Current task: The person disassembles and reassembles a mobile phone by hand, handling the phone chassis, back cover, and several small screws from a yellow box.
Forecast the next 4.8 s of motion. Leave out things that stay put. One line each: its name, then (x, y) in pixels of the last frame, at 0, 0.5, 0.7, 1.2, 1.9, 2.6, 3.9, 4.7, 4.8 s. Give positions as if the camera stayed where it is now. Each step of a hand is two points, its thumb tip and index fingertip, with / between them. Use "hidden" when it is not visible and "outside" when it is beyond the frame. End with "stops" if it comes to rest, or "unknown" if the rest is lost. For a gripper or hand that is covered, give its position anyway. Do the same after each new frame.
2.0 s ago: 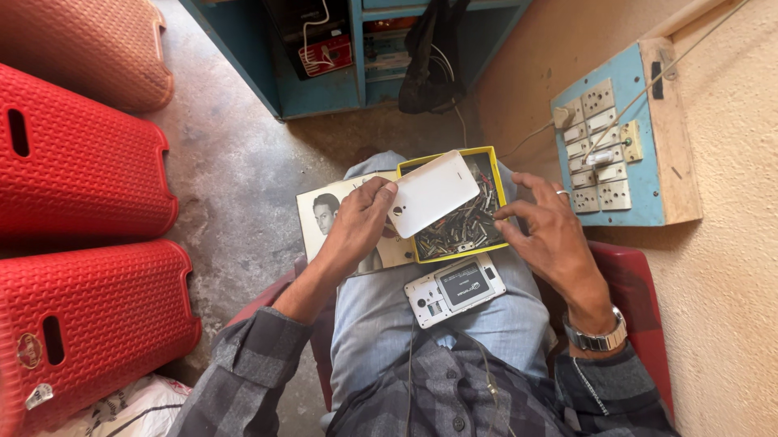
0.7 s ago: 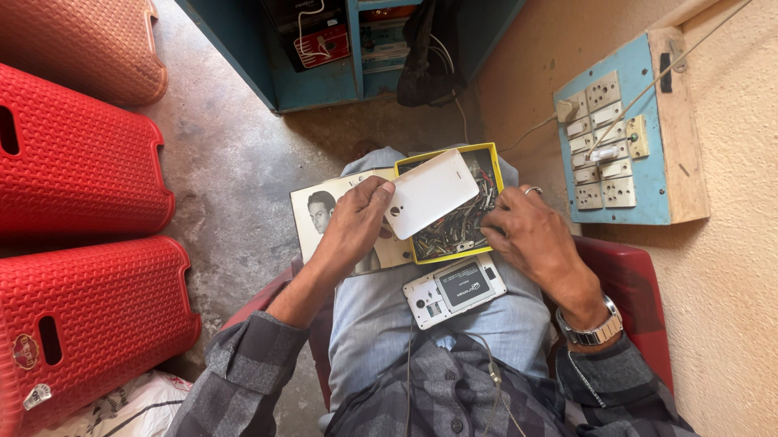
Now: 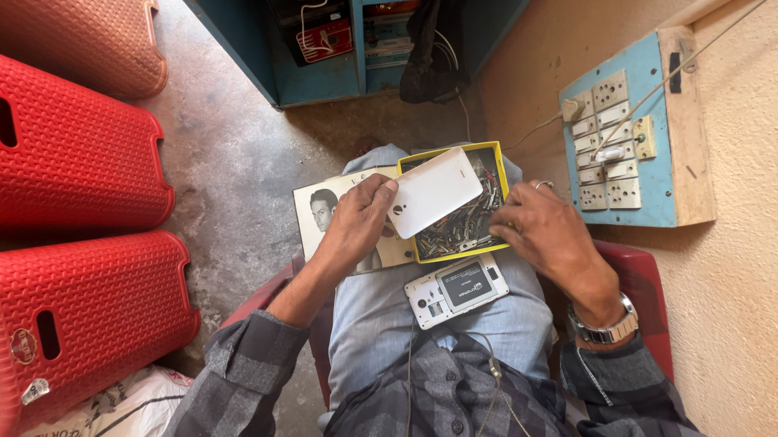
right hand: (494, 234)/(496, 223) (498, 236)/(492, 224) (490, 232)/(492, 223) (499, 230)/(498, 225) (501, 227)/(501, 226) (486, 224)/(492, 214) (494, 231)/(498, 220) (504, 214)/(507, 203) (512, 216)/(511, 204)

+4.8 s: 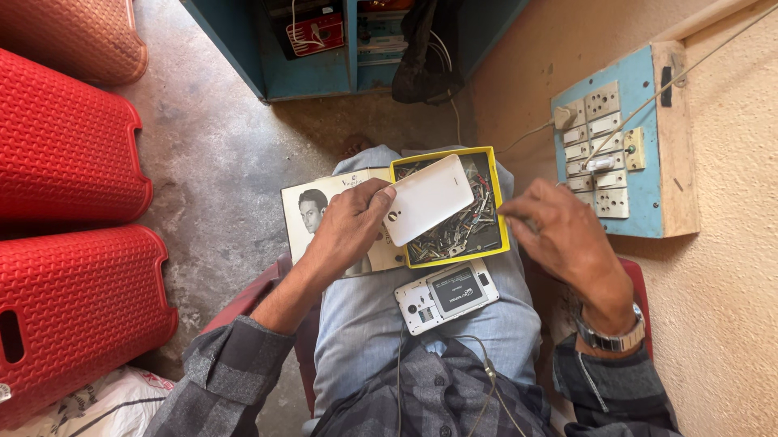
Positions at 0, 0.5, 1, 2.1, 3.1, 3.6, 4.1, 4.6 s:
white phone back cover: (427, 199) (430, 197) (431, 199) (436, 201) (439, 233) (442, 234) (445, 241) (446, 240)
small thin metal piece: hidden hidden hidden (519, 223) (443, 207) (437, 209) (425, 215) (434, 208)
left hand: (389, 188)/(393, 193) (391, 188)/(394, 192) (392, 188)/(395, 193) (396, 191)/(405, 195) (426, 217)/(435, 207) (424, 221)/(421, 186) (422, 223)/(434, 212) (418, 214)/(434, 211)
right hand: (506, 222)/(505, 210) (503, 235)/(494, 222) (488, 237)/(488, 228) (527, 220)/(518, 228) (463, 215)/(453, 200) (447, 218)/(447, 206) (433, 226)/(441, 214) (445, 221)/(449, 197)

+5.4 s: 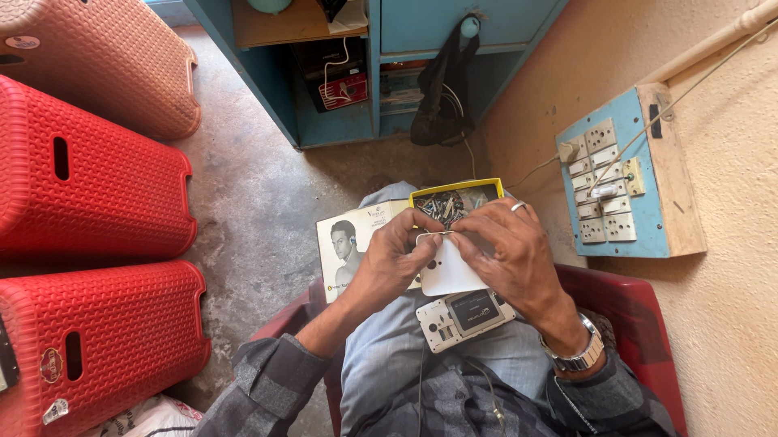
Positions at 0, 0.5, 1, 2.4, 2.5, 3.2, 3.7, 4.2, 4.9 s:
white phone back cover: (462, 260) (462, 256) (461, 257) (449, 212) (448, 214) (438, 205) stops
left hand: (438, 238)/(440, 233) (441, 241)/(439, 230) (441, 246)/(439, 232) (404, 215)/(404, 193) (404, 220)/(404, 197) (390, 213)/(391, 191) stops
right hand: (454, 240)/(461, 228) (452, 244)/(457, 232) (452, 246)/(453, 232) (480, 273)/(479, 264) (481, 266)/(483, 258) (509, 246)/(496, 235) (510, 248)/(497, 235) (513, 251)/(504, 231) (506, 253)/(504, 242)

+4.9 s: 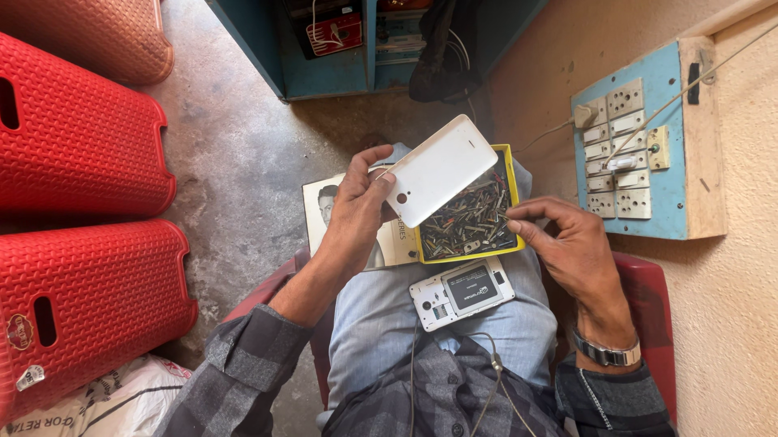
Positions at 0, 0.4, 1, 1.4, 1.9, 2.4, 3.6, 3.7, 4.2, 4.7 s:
white phone back cover: (440, 171) (441, 174) (445, 184) (438, 168) (448, 175) (446, 175) (447, 179) stops
left hand: (387, 178)/(391, 153) (389, 179)/(393, 155) (397, 184)/(404, 164) (386, 173)/(393, 152) (398, 180)/(408, 160) (397, 182)/(408, 164) (397, 184)/(408, 167) stops
right hand: (510, 226)/(508, 214) (505, 230)/(509, 220) (478, 238)/(482, 230) (508, 209)/(505, 195) (507, 180)/(512, 167) (478, 237)/(480, 228) (481, 235)/(486, 221) (480, 241)/(483, 224) (479, 243)/(481, 235) (521, 229)/(513, 226)

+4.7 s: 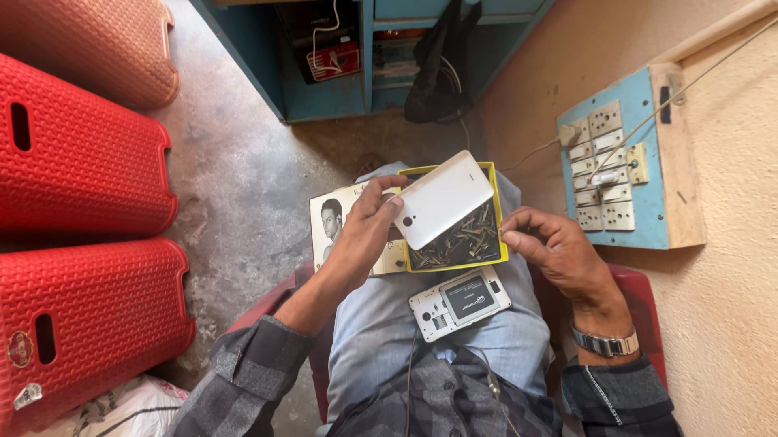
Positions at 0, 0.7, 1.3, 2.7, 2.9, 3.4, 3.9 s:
white phone back cover: (442, 199) (446, 220) (454, 237) (447, 244) stops
small thin metal piece: (502, 234) (477, 213) (442, 220) (430, 219) (430, 217) (437, 219) (437, 217)
left hand: (398, 201)/(407, 182) (408, 210)/(419, 206) (435, 234)/(441, 214) (425, 222)/(434, 220) (423, 222)/(427, 217) (432, 225)/(426, 215) (428, 222)/(425, 211)
right hand: (510, 241)/(503, 240) (487, 226)/(479, 211) (449, 229)/(449, 218) (438, 226)/(443, 213) (438, 225)/(446, 214) (442, 222)/(452, 215) (444, 223)/(454, 212)

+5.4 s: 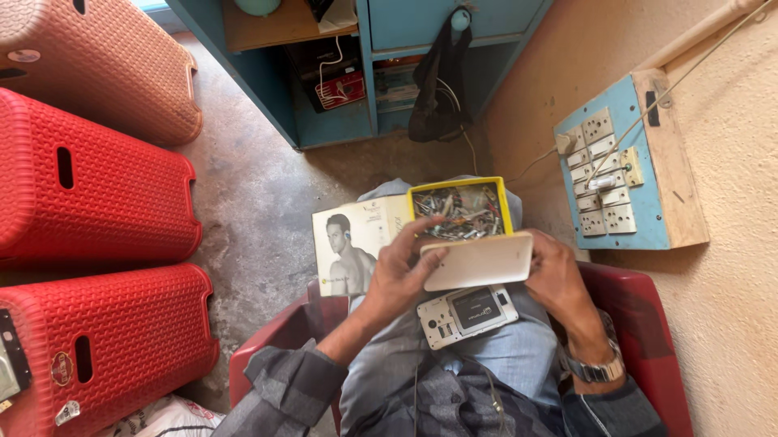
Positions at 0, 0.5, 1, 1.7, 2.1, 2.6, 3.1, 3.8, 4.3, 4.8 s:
white phone back cover: (477, 262) (481, 262) (458, 251) (441, 235) (443, 240) (447, 248) (448, 247) (446, 251) stops
white phone chassis with battery: (467, 313) (467, 313) (469, 315) (564, 323) (563, 291) (556, 271) (559, 279) (574, 248) (555, 237) (518, 226)
left hand: (443, 253)/(437, 218) (449, 265)/(448, 228) (421, 237)/(419, 212) (381, 212)/(404, 205) (383, 214)/(408, 207) (393, 221)/(416, 216) (393, 221)/(416, 215) (397, 222)/(417, 217) stops
right hand: (514, 259)/(510, 240) (536, 269)/(540, 264) (505, 319)/(517, 300) (601, 279)/(581, 270) (577, 276)/(556, 255) (584, 253)/(568, 235) (593, 252)/(600, 195) (607, 233)/(582, 210) (588, 240)/(566, 229) (552, 256)/(544, 226)

